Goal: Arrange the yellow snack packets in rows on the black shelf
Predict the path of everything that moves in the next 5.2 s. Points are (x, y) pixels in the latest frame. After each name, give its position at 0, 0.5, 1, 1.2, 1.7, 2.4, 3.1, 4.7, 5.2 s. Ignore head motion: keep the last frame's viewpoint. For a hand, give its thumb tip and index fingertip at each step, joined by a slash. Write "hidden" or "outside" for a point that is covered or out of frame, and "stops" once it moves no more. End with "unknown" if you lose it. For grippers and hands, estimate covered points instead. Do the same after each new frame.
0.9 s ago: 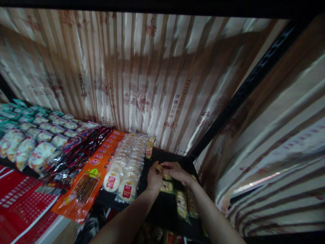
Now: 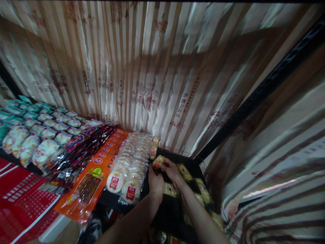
yellow snack packet: (158, 163) (154, 155) (153, 154) (153, 154) (152, 158) stops
yellow snack packet: (185, 172) (185, 172) (185, 172) (185, 172) (182, 168) (172, 162) (174, 166) (161, 145) (161, 145)
left hand: (159, 175)/(153, 163) (158, 175)/(154, 161) (157, 173)/(155, 159) (157, 175)/(154, 160) (165, 177)/(162, 166) (168, 171)/(170, 163) (167, 168)/(165, 160) unknown
right hand: (160, 163)/(159, 162) (155, 158)/(156, 154) (154, 158)/(156, 153) (161, 160)/(162, 155) (182, 171)/(182, 167) (174, 161)/(172, 161) (175, 161)/(173, 163) (163, 146)/(163, 144) (162, 149)/(163, 148)

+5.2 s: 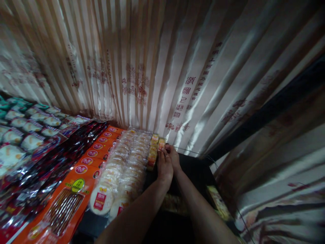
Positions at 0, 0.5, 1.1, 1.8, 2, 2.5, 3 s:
yellow snack packet: (173, 203) (173, 203) (174, 201) (174, 180) (172, 170) (163, 150) (162, 148)
left hand: (166, 156)/(162, 150) (167, 179)/(171, 171) (167, 213)/(173, 200) (170, 185)/(172, 177) (168, 183)/(166, 170) (167, 175)/(165, 159) (166, 172)/(166, 158)
right hand: (163, 149)/(164, 148) (173, 168)/(171, 165) (180, 210)/(173, 193) (178, 186)/(176, 179) (175, 172)/(174, 168) (165, 153)/(164, 150) (164, 152)/(164, 151)

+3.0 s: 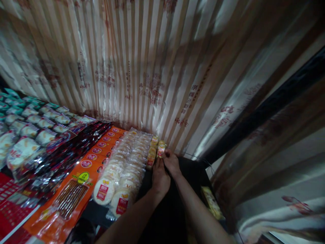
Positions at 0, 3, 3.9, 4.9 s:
yellow snack packet: (192, 231) (192, 231) (186, 227) (176, 171)
left hand: (163, 171)/(165, 158) outside (174, 233)/(167, 209) (180, 208)/(189, 216)
right hand: (163, 153)/(162, 152) outside (207, 235)/(201, 223) (175, 176)/(174, 178)

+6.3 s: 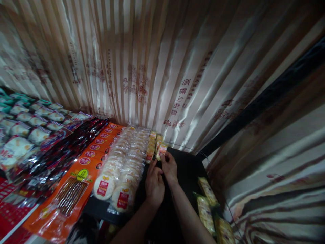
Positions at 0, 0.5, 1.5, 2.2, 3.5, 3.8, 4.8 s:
yellow snack packet: (206, 215) (206, 215) hidden (189, 235) (173, 229) (169, 193) (159, 157)
left hand: (157, 175)/(165, 175) (156, 176)/(163, 175) (158, 177)/(164, 173) outside (167, 230)/(165, 210) (163, 197)/(164, 187) (159, 177)/(163, 164)
right hand: (162, 154)/(162, 153) (160, 153)/(161, 152) (199, 208)/(195, 196) outside/(184, 237) outside/(180, 225) (171, 201)/(171, 191) (162, 164)/(163, 157)

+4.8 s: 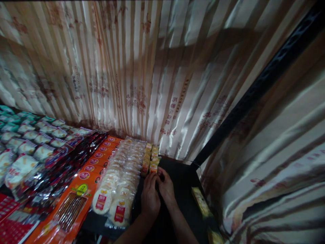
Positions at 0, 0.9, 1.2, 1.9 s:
right hand: (157, 175)/(158, 169) (160, 162)/(158, 158) (161, 161)/(160, 157) (164, 160)/(161, 156)

